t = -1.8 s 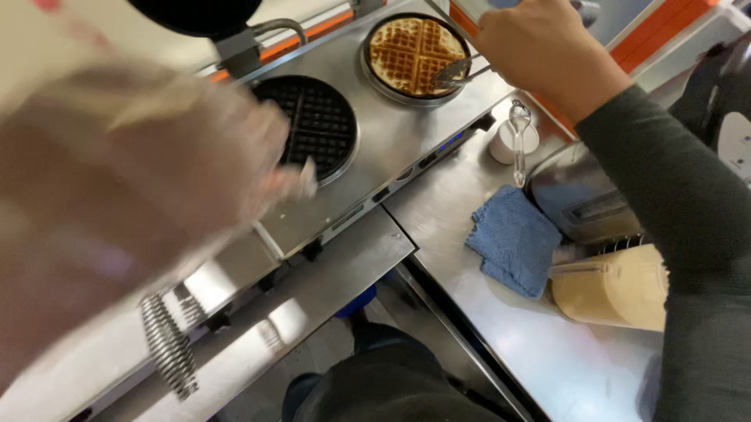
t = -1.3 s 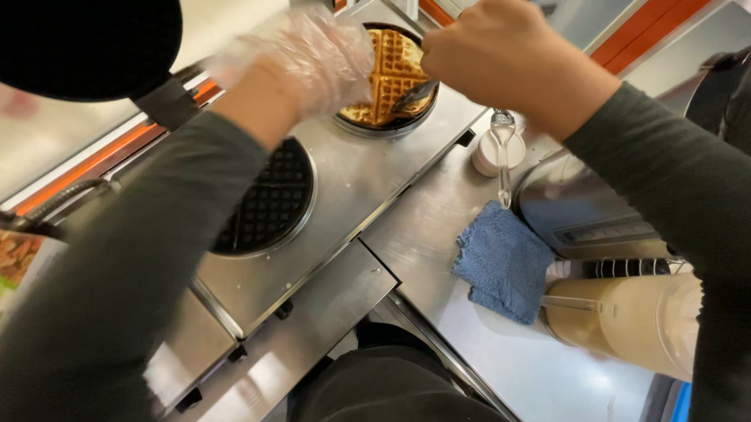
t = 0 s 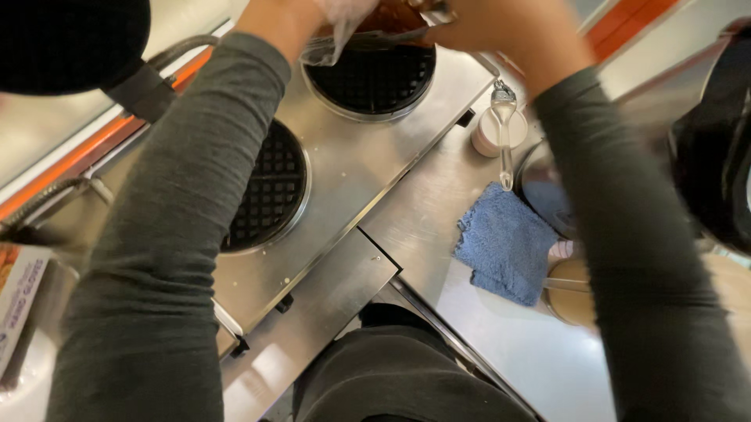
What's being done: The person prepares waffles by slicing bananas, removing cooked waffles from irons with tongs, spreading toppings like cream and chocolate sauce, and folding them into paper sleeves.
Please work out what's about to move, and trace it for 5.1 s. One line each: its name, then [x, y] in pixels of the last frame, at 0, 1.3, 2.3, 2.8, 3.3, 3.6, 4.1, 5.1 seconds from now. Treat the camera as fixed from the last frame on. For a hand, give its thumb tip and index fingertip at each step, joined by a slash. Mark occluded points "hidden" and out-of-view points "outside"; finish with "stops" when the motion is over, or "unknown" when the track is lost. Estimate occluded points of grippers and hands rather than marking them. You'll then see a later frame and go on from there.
metal slotted tongs: [405, 33] outside outside [24, 393] [36, 399] outside outside [22, 380]
round waffle: [381, 21] outside outside outside outside outside outside [13, 386]
clear plastic glove: [338, 23] outside outside outside outside outside outside outside
left hand: [350, 47]/[337, 47] outside outside outside outside outside outside outside
right hand: [433, 36]/[435, 10] outside outside [37, 394]/[27, 379] [51, 397]/[34, 387] outside outside [54, 377]/[46, 368]

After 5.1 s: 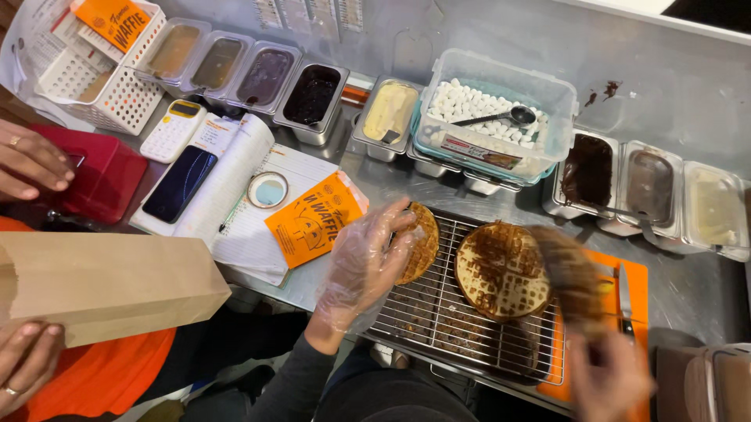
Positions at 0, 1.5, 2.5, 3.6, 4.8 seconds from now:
metal slotted tongs: [583, 311] [535, 307] [531, 313] [686, 338] [573, 326]
round waffle: [571, 281] [517, 296] [529, 303] [699, 327] [563, 315]
round waffle: [505, 270] [505, 270] [505, 270] [505, 270] [477, 266]
clear plastic glove: [367, 264] [421, 276] [417, 305] [397, 287] [426, 249]
left hand: [411, 236]/[405, 197] [477, 266]/[459, 225] [461, 309]/[466, 296] [444, 282]/[448, 278] [474, 243]/[460, 226]
right hand: [570, 336]/[587, 344] [557, 346]/[566, 340] [571, 357]/[589, 355] [679, 385]/[696, 390] [568, 353]/[571, 360]

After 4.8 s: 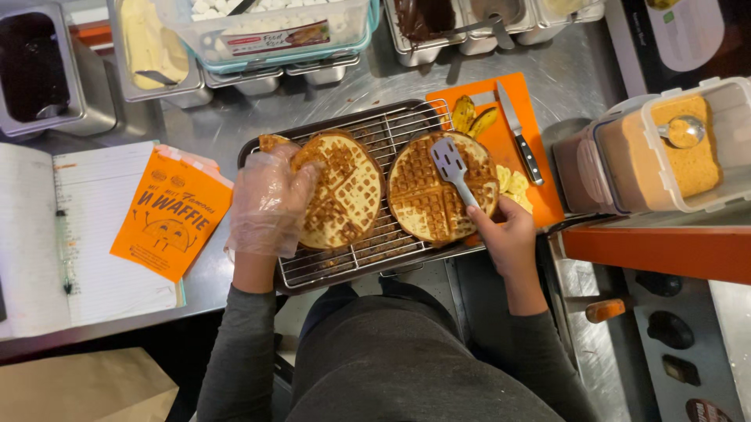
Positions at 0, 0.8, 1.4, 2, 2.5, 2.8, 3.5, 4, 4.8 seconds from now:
metal slotted tongs: [461, 185] [452, 113] [419, 252] [477, 216] [401, 179] [394, 176] [399, 184] stops
round waffle: [442, 186] [416, 157] stops
round waffle: [332, 190] [305, 215] [336, 220] [337, 196] [360, 181] [346, 183] stops
clear plastic glove: [270, 202] [236, 238] [287, 218] [262, 202] [279, 232] [275, 269] [358, 297] [333, 324] [337, 335]
left hand: [316, 166]/[296, 151] [280, 193]/[273, 174] [323, 183]/[326, 163] [304, 164]/[311, 146] [315, 190]/[308, 178] [300, 218]/[293, 202] [351, 290]/[383, 256] [302, 310]/[353, 287] [297, 349]/[346, 311]
right hand: [471, 208]/[476, 212] [456, 143]/[473, 109] [455, 270]/[449, 250] [480, 240]/[489, 219] [424, 215]/[432, 189] [405, 210]/[420, 171] [431, 223]/[426, 218] [384, 294]/[380, 289] [402, 292]/[400, 294]

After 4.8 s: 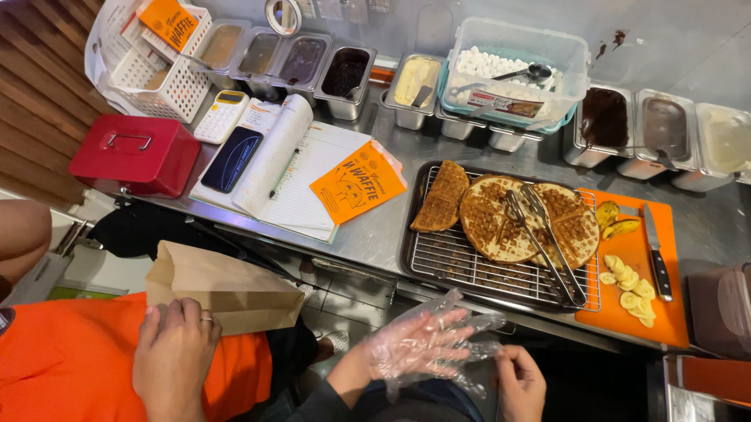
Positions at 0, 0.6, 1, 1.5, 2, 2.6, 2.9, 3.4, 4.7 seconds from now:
metal slotted tongs: [547, 243] [547, 243] [547, 243] [547, 243] [547, 243] [546, 252] [558, 252] [539, 235] [461, 202]
orange paper waffle sleeve: [358, 182] [358, 182] [358, 182] [358, 182] [358, 182] [358, 182] [368, 197] [359, 203] [369, 156]
orange paper waffle sleeve: hidden hidden hidden hidden hidden hidden hidden [374, 193] [350, 238]
clear plastic glove: [432, 346] [445, 356] [455, 352] [477, 345] [503, 352] [500, 324] stops
left hand: [425, 307]/[463, 313] [450, 349]/[457, 358] [463, 350]/[458, 349] [471, 373]/[478, 358] [493, 360]/[494, 349] [374, 247]/[374, 247] [359, 203]/[348, 184] [352, 198]/[342, 179] [362, 135]/[375, 124]
right hand: [497, 352]/[493, 356] [487, 362]/[488, 353] [469, 375]/[473, 332] [499, 352]/[493, 359] [502, 363]/[508, 339] [564, 300]/[582, 274] [575, 291]/[584, 279] [557, 272]/[546, 262] [487, 230]/[491, 218]

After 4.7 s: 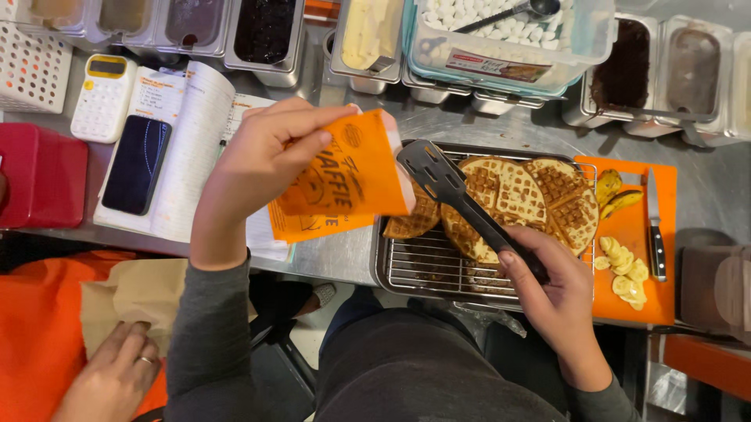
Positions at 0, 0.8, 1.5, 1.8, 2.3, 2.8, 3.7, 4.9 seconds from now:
metal slotted tongs: [472, 211] [500, 325] [446, 328] [491, 303] [439, 260] [400, 238] [472, 279] [556, 282]
folded half-moon waffle: [417, 215] [417, 215] [417, 215] [417, 215] [430, 196] [404, 180] [461, 193] [539, 217]
orange paper waffle sleeve: [340, 168] [433, 309] [367, 271] [293, 234] [307, 224] [293, 205] [293, 201] [317, 228]
orange paper waffle sleeve: [315, 224] [333, 152] stops
left hand: [323, 133]/[342, 108] [450, 295]/[467, 258] [366, 273]/[330, 205] [281, 232]/[240, 190] [292, 215]/[260, 177] [274, 195]/[244, 163] [275, 191]/[245, 155] [281, 217]/[273, 184]
right hand: [508, 256]/[511, 234] [485, 331]/[472, 315] [455, 348]/[451, 331] [510, 343]/[505, 339] [462, 287]/[451, 277] [421, 267]/[408, 268] [493, 326]/[485, 312] [607, 314]/[587, 303]

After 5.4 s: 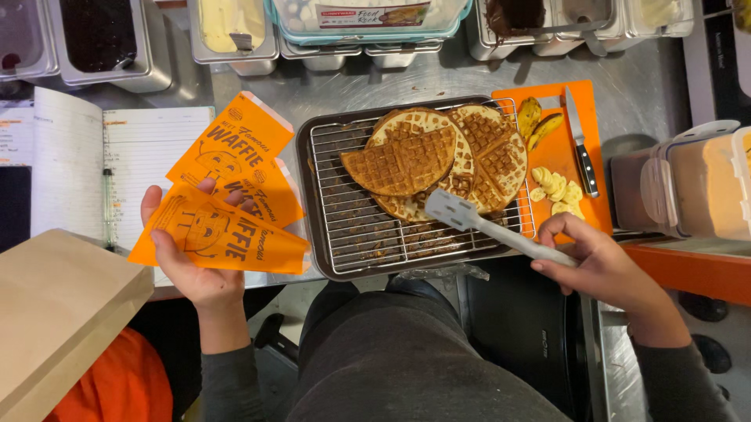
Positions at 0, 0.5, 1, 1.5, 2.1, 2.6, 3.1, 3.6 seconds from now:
metal slotted tongs: [499, 232] [485, 227] [453, 218] [488, 185] [479, 173] [458, 195] [424, 236] [427, 260]
folded half-moon waffle: [401, 162] [401, 162] [401, 162] [378, 146] [365, 146] [356, 158] [353, 179] [352, 230]
orange paper waffle sleeve: [219, 234] [234, 226] [236, 231] [230, 233] [234, 228] [236, 230] [226, 231] [197, 209]
left hand: [150, 234]/[158, 196] [163, 225]/[176, 184] [165, 231]/[179, 189] [159, 234]/[171, 195] [166, 225]/[181, 187] [169, 224]/[182, 183] [155, 224]/[173, 182] [105, 223]/[106, 169]
right hand: [537, 265]/[543, 246] [520, 265]/[520, 254] [489, 251]/[486, 250] [518, 215]/[517, 210] [525, 194]/[519, 197] [501, 218]/[485, 198] [453, 264]/[440, 249] [460, 281]/[444, 274]

